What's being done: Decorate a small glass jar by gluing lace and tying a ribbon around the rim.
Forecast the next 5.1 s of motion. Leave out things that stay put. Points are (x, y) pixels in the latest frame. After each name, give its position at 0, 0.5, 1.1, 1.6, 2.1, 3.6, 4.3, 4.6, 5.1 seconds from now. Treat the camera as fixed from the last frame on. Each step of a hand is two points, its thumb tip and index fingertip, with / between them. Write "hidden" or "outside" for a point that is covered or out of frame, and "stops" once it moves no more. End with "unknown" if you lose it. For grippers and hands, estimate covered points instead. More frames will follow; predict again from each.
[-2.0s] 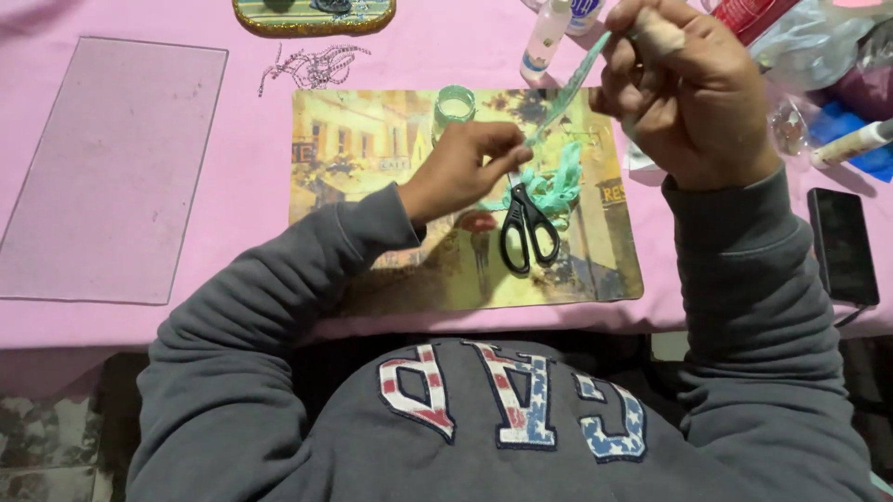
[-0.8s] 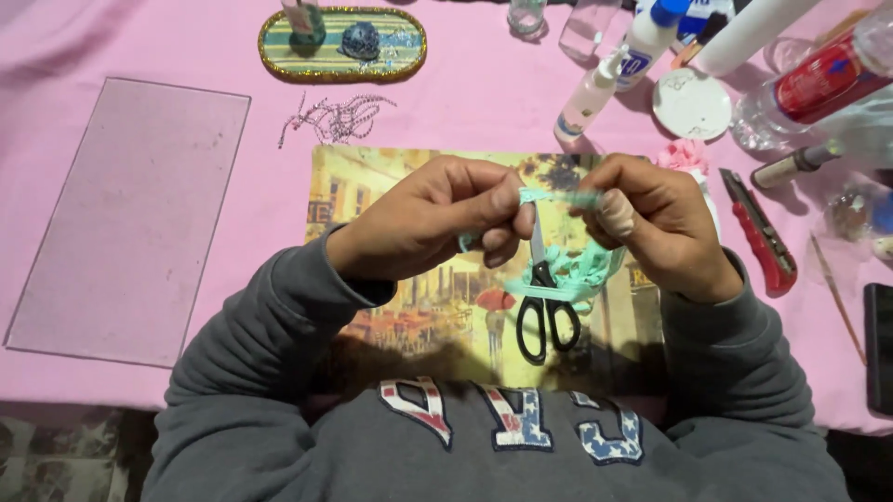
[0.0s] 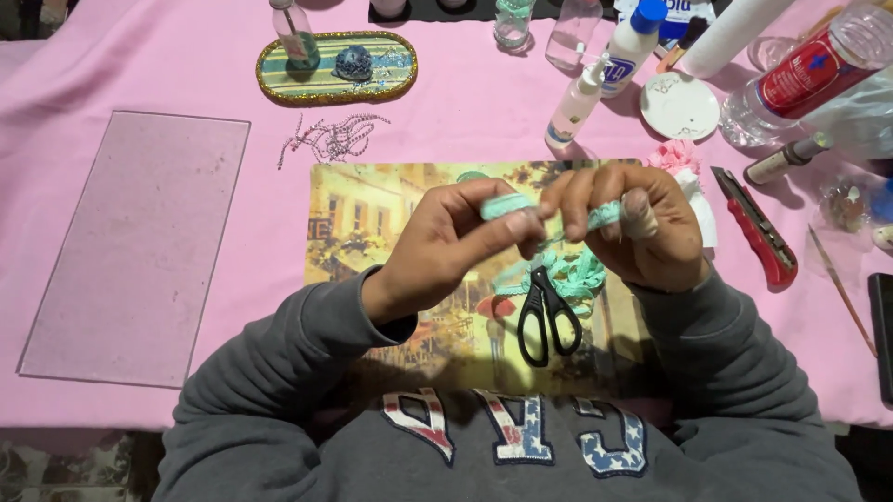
mint green lace ribbon: (558, 230) (557, 222) (559, 215) (557, 205) (560, 209) (539, 196) (537, 222) (545, 222) (519, 209)
left hand: (522, 219)/(536, 228) (504, 186)/(497, 191) (509, 205)/(518, 198) (508, 208)/(541, 205) (526, 215)/(543, 194) (529, 209)/(507, 178) (531, 215)/(533, 202) (539, 221)/(535, 217) (529, 222)/(518, 202)
right hand: (631, 201)/(605, 232) (589, 217)/(588, 207) (605, 179)/(603, 171) (573, 192)/(579, 183) (595, 191)/(604, 173) (562, 205)/(559, 195) (557, 199)/(559, 187) (543, 211)/(551, 196) (526, 224)/(526, 205)

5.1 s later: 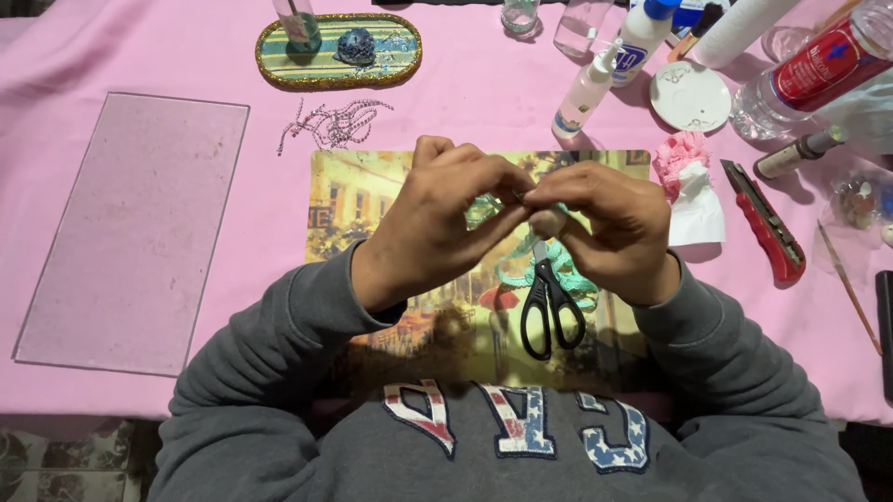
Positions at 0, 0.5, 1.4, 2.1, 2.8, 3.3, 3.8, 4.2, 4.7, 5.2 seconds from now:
mint green lace ribbon: (526, 201) (537, 220) (536, 207) (541, 213) (532, 198) (533, 188) (530, 184) (527, 205) (537, 212) (543, 210)
left hand: (536, 215)/(525, 194) (530, 225)/(522, 215) (527, 201)/(528, 196) (535, 199)/(538, 197) (530, 199)/(537, 206) (523, 192)/(531, 190) (522, 187)/(522, 205) (523, 193)/(517, 217) (531, 213)/(542, 209) (530, 211)/(542, 214)
right hand: (533, 216)/(533, 197) (542, 189)/(552, 188) (543, 197)/(531, 193) (550, 188)/(543, 197) (550, 203)/(563, 182) (539, 203)/(555, 187) (546, 204)/(537, 194) (540, 215)/(534, 199) (535, 219)/(554, 204) (550, 208)/(555, 212)

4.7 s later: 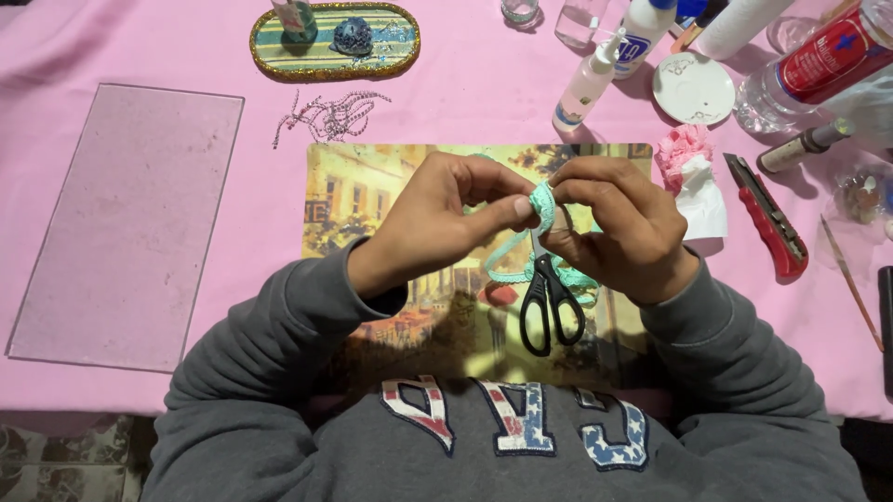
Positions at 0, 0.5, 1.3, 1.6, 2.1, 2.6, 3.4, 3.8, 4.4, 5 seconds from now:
mint green lace ribbon: (541, 205) (547, 204) (545, 201) (542, 198) (547, 197) (544, 202) (548, 190) (547, 189) (551, 182) (535, 203)
left hand: (535, 206)/(547, 203) (534, 204)/(547, 208) (516, 206)/(516, 216) (521, 199)/(507, 211) (541, 203)/(548, 180) (531, 191)/(542, 192) (532, 190)/(537, 182) (542, 209)/(542, 184) (535, 195)/(537, 180) (525, 184)/(526, 181)
right hand: (540, 213)/(559, 197) (555, 201)/(560, 205) (599, 202)/(578, 206) (555, 210)/(541, 169) (557, 200)/(548, 186) (569, 186)/(546, 193) (550, 205)/(568, 199) (545, 205)/(557, 192) (529, 215)/(550, 197) (522, 238)/(522, 228)

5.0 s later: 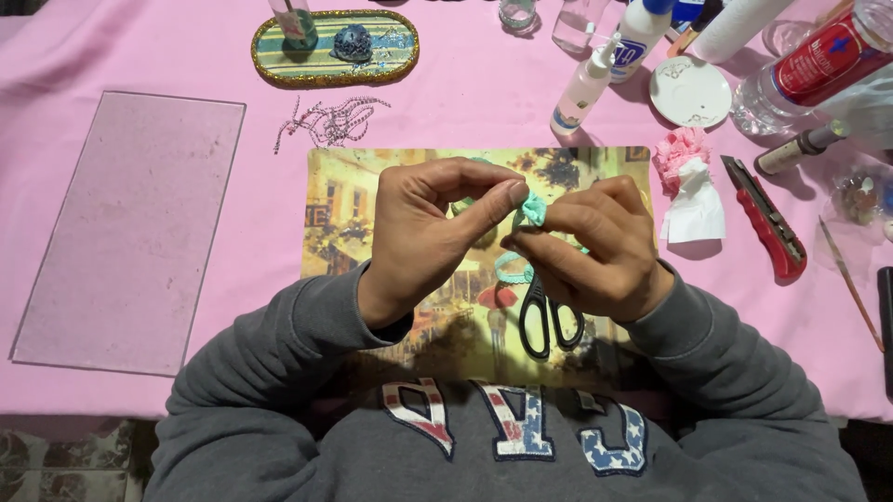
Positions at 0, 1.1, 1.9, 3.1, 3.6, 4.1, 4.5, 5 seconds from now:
mint green lace ribbon: (533, 209) (533, 225) (542, 221) (538, 219) (539, 235) (537, 225) stops
left hand: (523, 190)/(523, 187) (532, 218)/(529, 226) (538, 229)/(537, 223) (530, 224)/(532, 221) (531, 230)/(530, 229) (518, 215)/(523, 217) (518, 218)/(523, 219) (531, 219)/(521, 215)
right hand: (520, 244)/(520, 234) (539, 242)/(540, 213) (567, 214)/(556, 214) (543, 222)/(548, 203) (548, 232)/(543, 234) (556, 202)/(535, 195) (549, 210)/(540, 212) (553, 211)/(545, 192)

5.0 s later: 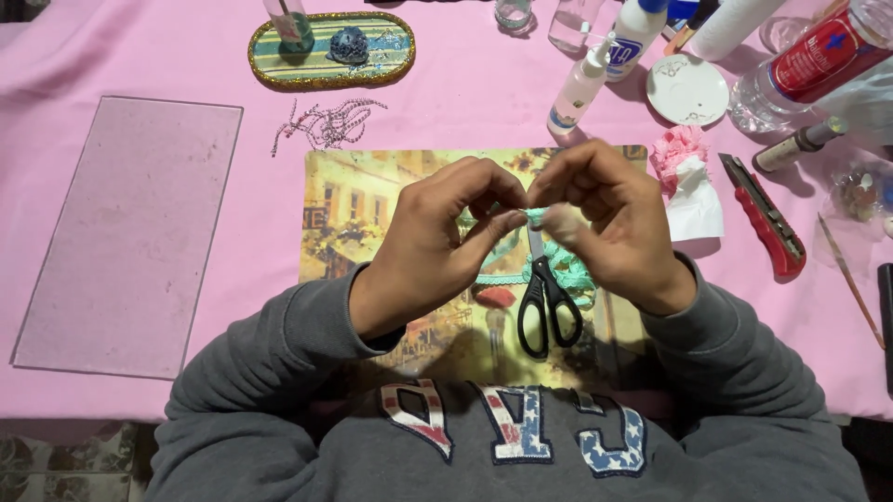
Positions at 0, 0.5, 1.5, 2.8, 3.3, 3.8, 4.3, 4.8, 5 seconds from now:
left hand: (529, 215)/(519, 210) (528, 224)/(518, 188) (530, 202)/(527, 211) (538, 207)/(536, 186) (527, 218)/(528, 215) (527, 211)/(526, 210) (531, 219)/(528, 208) (541, 238)/(534, 205) (528, 205)/(531, 213)
right hand: (551, 206)/(543, 187) (553, 197)/(555, 155) (541, 216)/(548, 207) (547, 192)/(551, 184) (551, 192)/(552, 203) (530, 233)/(563, 250) (538, 254)/(565, 257) (543, 215)/(534, 213) (542, 215)/(531, 212)

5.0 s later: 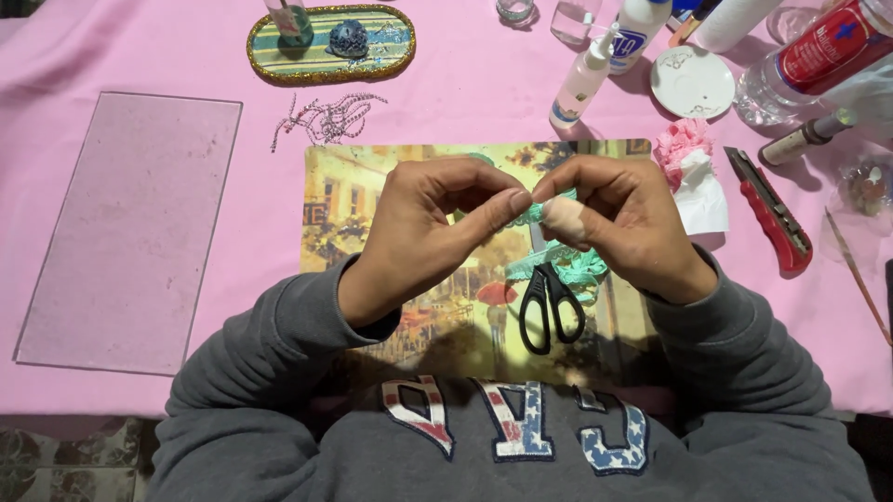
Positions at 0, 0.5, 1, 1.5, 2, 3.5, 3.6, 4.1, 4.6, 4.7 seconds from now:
left hand: (528, 199)/(530, 207) (521, 198)/(509, 211) (516, 197)/(504, 212) (526, 197)/(524, 200) (536, 208)/(530, 201) (528, 215)/(520, 214) (531, 205)/(520, 202) (525, 217)/(519, 207) (532, 225)/(529, 210) (533, 214)/(534, 201)
right hand: (542, 209)/(530, 205) (532, 213)/(533, 217) (536, 216)/(542, 216) (562, 194)/(543, 203) (557, 190)/(553, 200) (546, 196)/(546, 208) (551, 199)/(537, 206) (534, 225)/(566, 238) (536, 235)/(532, 223) (537, 214)/(542, 223)

